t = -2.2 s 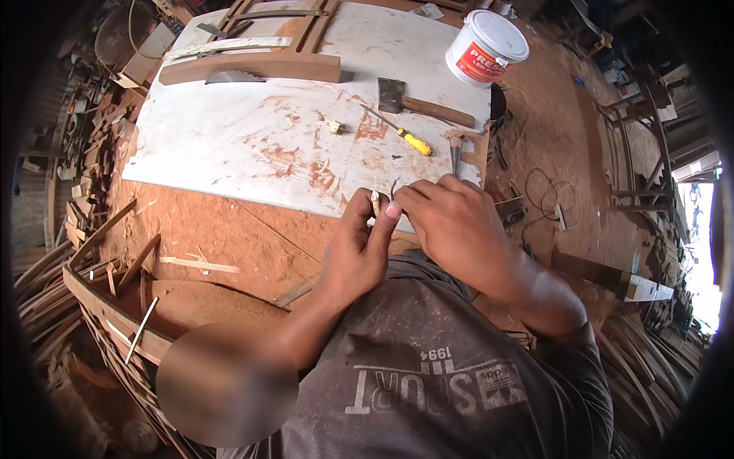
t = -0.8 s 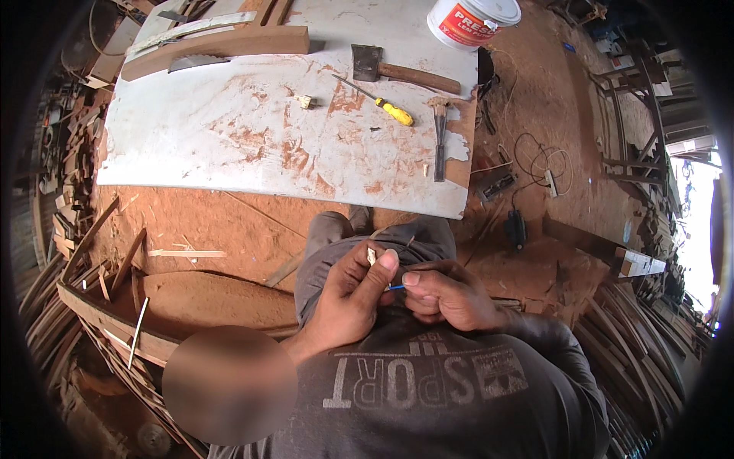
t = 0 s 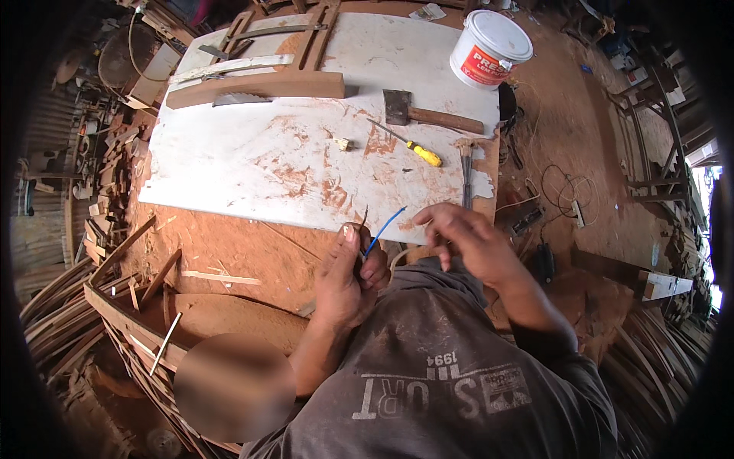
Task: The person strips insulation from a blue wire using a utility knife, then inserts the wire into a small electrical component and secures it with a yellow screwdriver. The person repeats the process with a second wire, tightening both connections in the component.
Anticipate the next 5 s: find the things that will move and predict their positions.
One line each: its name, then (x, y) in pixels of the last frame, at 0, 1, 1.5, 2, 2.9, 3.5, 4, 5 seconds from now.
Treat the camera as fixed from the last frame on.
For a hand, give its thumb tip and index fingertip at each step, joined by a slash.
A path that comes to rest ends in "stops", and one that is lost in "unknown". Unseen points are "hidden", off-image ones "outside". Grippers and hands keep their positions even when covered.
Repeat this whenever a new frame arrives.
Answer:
electrical cable with blue and brown wires: (369, 248) (385, 240) (381, 247) (378, 255) (386, 252) (383, 256) (378, 240) (373, 224)
left hand: (349, 226)/(365, 247) (381, 246)/(389, 244) (372, 248)/(376, 245) (373, 261)/(371, 256) (384, 255)/(382, 256) (373, 255)/(380, 251) (373, 250)/(372, 246) (369, 236)/(369, 229)
right hand: (438, 217)/(420, 224) (394, 230)/(394, 235) (399, 218)/(393, 232) (407, 231)/(386, 233) (399, 252)/(392, 245) (398, 238)/(384, 240) (390, 246)/(391, 236) (378, 234)/(388, 226)

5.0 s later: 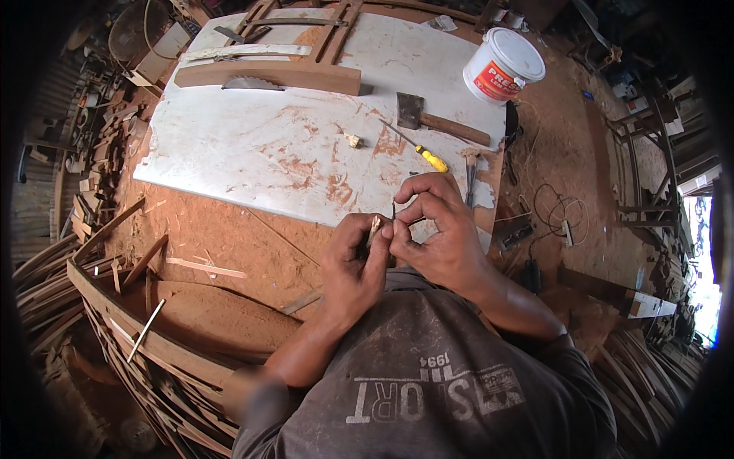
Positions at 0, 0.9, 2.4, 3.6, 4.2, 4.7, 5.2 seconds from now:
electrical cable with blue and brown wires: (392, 219) (402, 228) (410, 244) (379, 223) (413, 225) (402, 213) (393, 211)
left hand: (385, 231)/(386, 224) (392, 225)/(398, 223) (401, 237)/(408, 233) (370, 217)/(371, 222) (403, 229)/(407, 231) (398, 217)/(402, 221) (382, 199)/(394, 202)
right hand: (396, 229)/(409, 221) (420, 213)/(419, 200) (426, 213)/(419, 225) (417, 203)/(405, 204) (425, 204)/(426, 217) (419, 193)/(424, 206) (431, 182)/(417, 188)

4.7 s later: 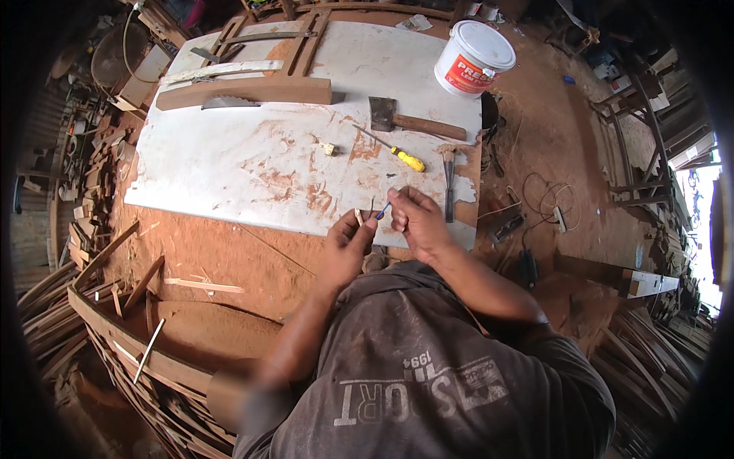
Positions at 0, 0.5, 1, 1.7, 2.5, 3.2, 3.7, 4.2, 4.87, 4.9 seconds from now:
electrical cable with blue and brown wires: (377, 216) (364, 214) (382, 209) (382, 208) (382, 224) (384, 257) (371, 244) (358, 239) (364, 237) (361, 233)
left hand: (373, 220)/(379, 223) (353, 204)/(365, 205) (374, 207)/(381, 217) (374, 210)/(383, 210) (371, 220)/(380, 225) (381, 265)/(379, 260) (371, 250)/(369, 255) (354, 240)/(359, 248) stops
right hand: (393, 194)/(399, 207) (399, 182)/(386, 189) (394, 188)/(392, 199) (402, 190)/(393, 202) (396, 231)/(400, 217) (397, 272)/(399, 272) (388, 253)/(386, 247) (374, 242)/(370, 235) (396, 212)/(397, 219) (404, 203)/(404, 210)

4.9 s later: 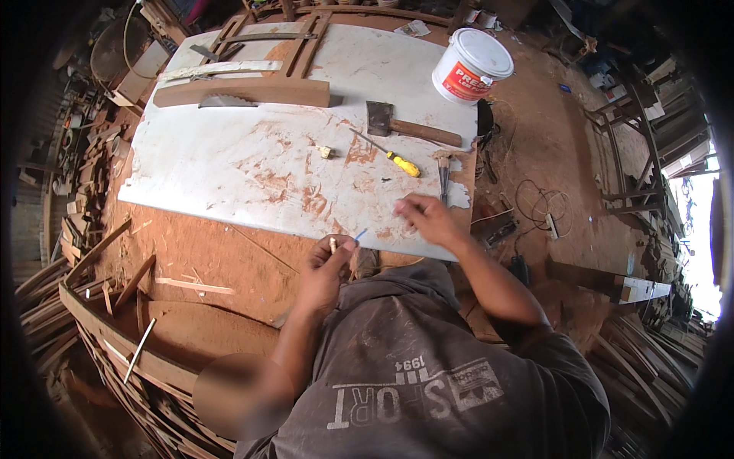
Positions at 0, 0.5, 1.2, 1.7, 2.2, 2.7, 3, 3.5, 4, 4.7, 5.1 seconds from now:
electrical cable with blue and brown wires: (357, 236) (340, 209) (333, 209) (325, 216) (326, 210) (327, 212) (327, 210) (329, 212) (337, 219) (335, 216) (329, 211)
chisel with frayed wooden handle: (443, 179) (445, 192) (361, 285) (406, 249) (367, 275) (386, 270) (373, 266) (386, 267) (392, 259) (391, 270) (383, 268)
left hand: (350, 243)/(353, 246) (334, 219)/(336, 218) (329, 221)/(329, 216) (322, 226)/(325, 223) (322, 222)/(324, 220) (325, 227)/(321, 223) (322, 227)/(319, 223) (325, 226)/(325, 220) (336, 225)/(338, 226) (328, 223)/(328, 224) (323, 222)/(326, 225)
right hand: (399, 207)/(399, 214) (453, 188)/(442, 184) (382, 256)/(374, 277) (415, 217)/(405, 240) (376, 253)/(372, 278) (393, 251)/(391, 275) (382, 255)/(380, 281) (390, 250)/(389, 275) (392, 241)/(389, 265) (391, 258)/(390, 282) (385, 248)/(382, 274)

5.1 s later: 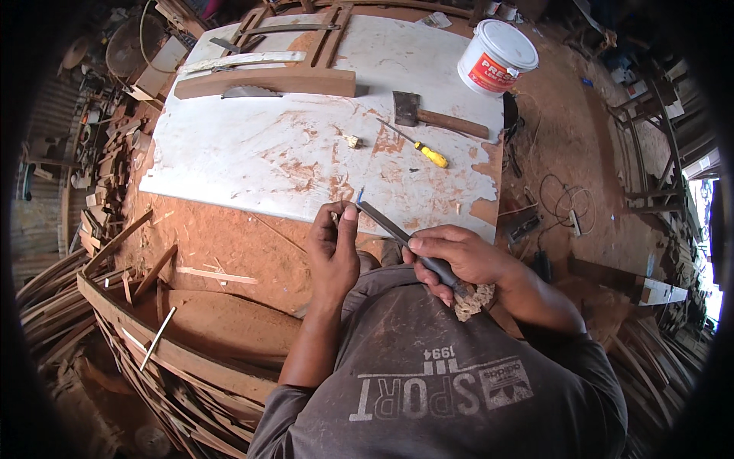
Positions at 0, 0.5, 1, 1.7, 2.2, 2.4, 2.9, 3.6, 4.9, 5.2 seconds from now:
electrical cable with blue and brown wires: (358, 200) (366, 206) (368, 202) (385, 217) (391, 211) (387, 204) (372, 180) (358, 192) (370, 205) (384, 214)
chisel with frayed wooden handle: (422, 255) (426, 259) (427, 238) (462, 194) (422, 209) (418, 206) (399, 166) (409, 247) (422, 185) (430, 187)
left hand: (352, 211)/(355, 214) (356, 218)/(355, 212) (362, 216)/(360, 214) (376, 228)/(374, 225) (385, 223)/(380, 220) (386, 217)/(380, 215) (374, 186)/(376, 190) (354, 204)/(354, 201) (360, 207)/(365, 214) (374, 215)/(376, 225)
right hand: (415, 238)/(411, 264) (421, 250)/(417, 275) (422, 224)/(419, 247) (453, 179)/(446, 200) (395, 203)/(397, 210) (391, 205)/(394, 211) (370, 163)/(379, 172) (396, 231)/(384, 238) (401, 197)/(399, 177) (394, 230)/(386, 208)

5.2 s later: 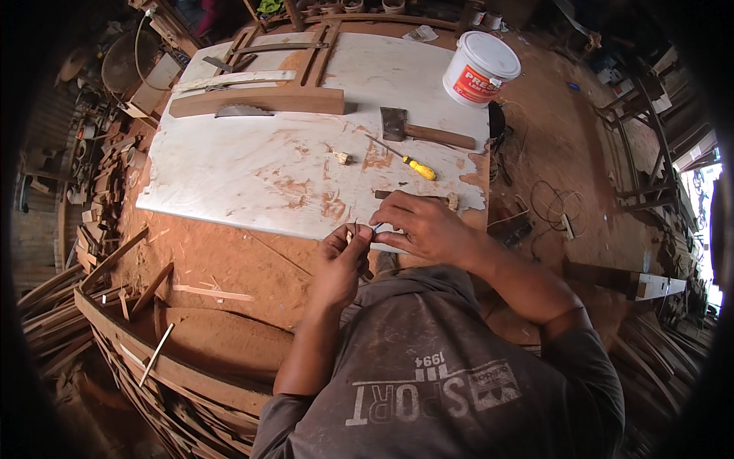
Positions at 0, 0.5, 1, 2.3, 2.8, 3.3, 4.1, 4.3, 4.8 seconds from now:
electrical cable with blue and brown wires: (374, 227) (379, 233) (388, 237) (348, 209) (344, 210) (358, 221) (350, 218) (358, 223) (358, 215)
chisel with frayed wooden handle: (415, 196) (415, 196) (415, 196) (418, 205) (400, 256) (425, 203) (408, 251) (422, 239) (426, 214)
left hand: (364, 228)/(367, 238) (372, 234)/(374, 238) (384, 236)/(386, 240) (343, 217)/(348, 217) (343, 220)/(341, 217) (353, 229)/(352, 228) (344, 227)/(345, 223) (352, 232)/(354, 228) (354, 222)/(358, 221)
right hand: (385, 242)/(376, 221) (389, 251)/(388, 231) (398, 236)/(394, 230) (420, 215)/(422, 202) (411, 270)/(391, 239) (428, 216)/(421, 184) (422, 268)/(402, 238) (427, 251)/(412, 225) (428, 221)/(430, 211)

